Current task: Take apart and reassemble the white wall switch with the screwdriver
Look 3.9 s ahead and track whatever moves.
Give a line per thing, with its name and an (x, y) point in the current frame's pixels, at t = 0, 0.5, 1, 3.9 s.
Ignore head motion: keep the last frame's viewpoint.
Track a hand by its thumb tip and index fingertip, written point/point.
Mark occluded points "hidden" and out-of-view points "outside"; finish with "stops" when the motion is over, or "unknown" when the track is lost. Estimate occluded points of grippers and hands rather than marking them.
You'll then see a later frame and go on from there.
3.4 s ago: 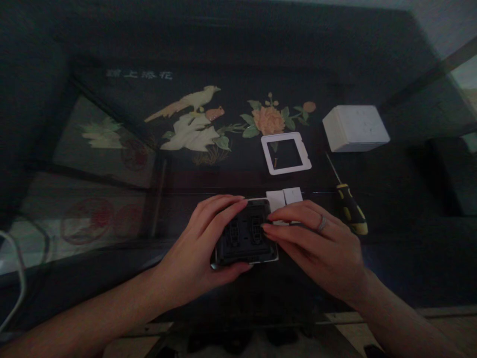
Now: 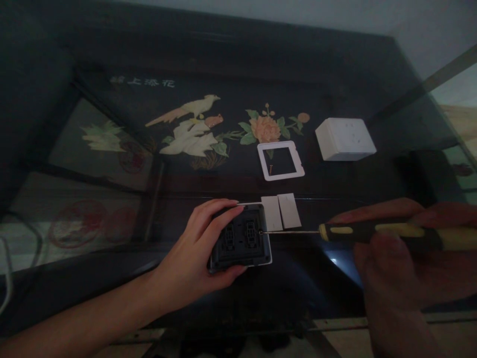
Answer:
yellow and black screwdriver: hidden (360, 248) hidden (328, 251)

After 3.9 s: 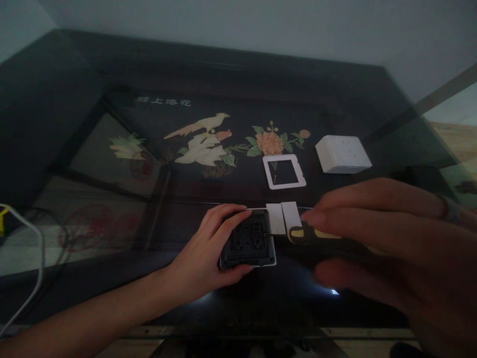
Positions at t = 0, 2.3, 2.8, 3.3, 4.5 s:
yellow and black screwdriver: (320, 237) (330, 245) (331, 242) (332, 238) (337, 245)
right hand: (311, 250)/(300, 238) (329, 262)/(313, 244) unknown

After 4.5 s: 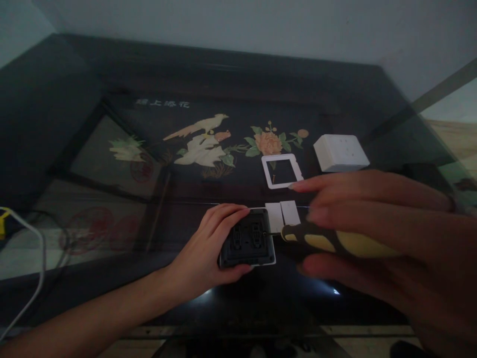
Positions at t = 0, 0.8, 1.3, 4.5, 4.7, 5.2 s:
yellow and black screwdriver: (332, 241) (318, 224) (322, 224) hidden (315, 237) (314, 233)
left hand: (247, 262)/(250, 213) (245, 260)/(249, 214) (246, 259)/(250, 213) (248, 270)/(251, 210) (238, 278)/(252, 208) (237, 259)/(247, 206)
right hand: (319, 269)/(291, 218) (323, 241)/(300, 213) (325, 239)/(296, 195) unknown

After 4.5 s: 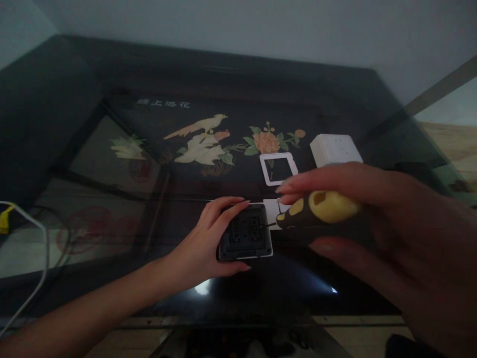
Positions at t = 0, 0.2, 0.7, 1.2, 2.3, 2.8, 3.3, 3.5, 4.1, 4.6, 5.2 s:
yellow and black screwdriver: hidden (304, 214) (304, 213) hidden (342, 177) (322, 188) (332, 175) (266, 186) (234, 194) stops
black switch body in white box: (246, 232) (246, 231) (246, 231) (246, 232) (245, 233) (248, 236) (248, 239) stops
small metal screw: hidden (263, 227) (264, 227) hidden (268, 237) (268, 237) (268, 237) (268, 237) (268, 237) (268, 237) hidden
small metal screw: (271, 174) (271, 174) (271, 174) (271, 174) (271, 174) (271, 174) (271, 174) (271, 174) (271, 174) (266, 172) (211, 219)
left hand: (246, 262)/(249, 204) (236, 269)/(250, 202) (236, 252)/(245, 201) (237, 253)/(247, 204) (230, 256)/(251, 208) (233, 227)/(245, 207) (229, 221)/(241, 213) (230, 225)/(243, 217) (221, 210)/(233, 207) (222, 219)/(235, 214) (230, 225)/(240, 213)

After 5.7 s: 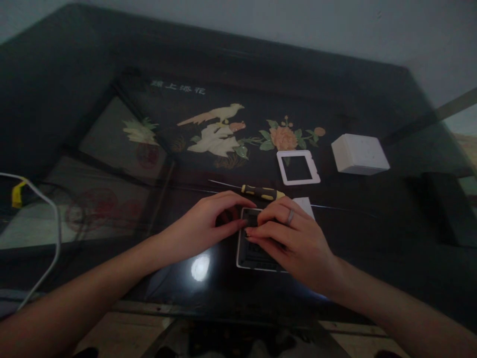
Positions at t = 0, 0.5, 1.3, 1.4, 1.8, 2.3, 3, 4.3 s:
left hand: (244, 221)/(255, 210) (243, 220)/(256, 209) (245, 220)/(256, 209) (245, 220)/(256, 209) (245, 221)/(257, 208) (246, 219)/(257, 208) (245, 271)/(258, 212) (246, 270)/(253, 222)
right hand: (248, 233)/(247, 236) (250, 235)/(249, 239) (249, 234)/(250, 238) (249, 233)/(251, 237) (262, 236)/(255, 230) (258, 259)/(249, 235) (251, 231)/(251, 232) (250, 236)/(256, 239)

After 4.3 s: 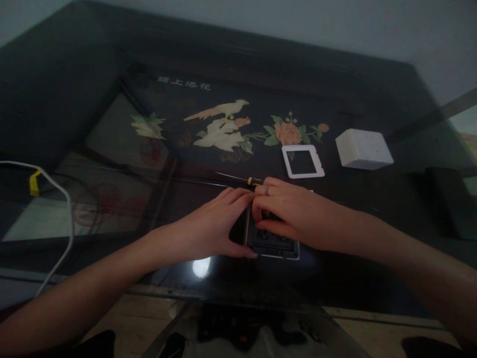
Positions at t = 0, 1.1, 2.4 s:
left hand: (254, 256)/(261, 212) (253, 258)/(267, 201) (253, 232)/(266, 188)
right hand: (258, 224)/(264, 227) (259, 221)/(258, 226) (299, 236)/(295, 209)

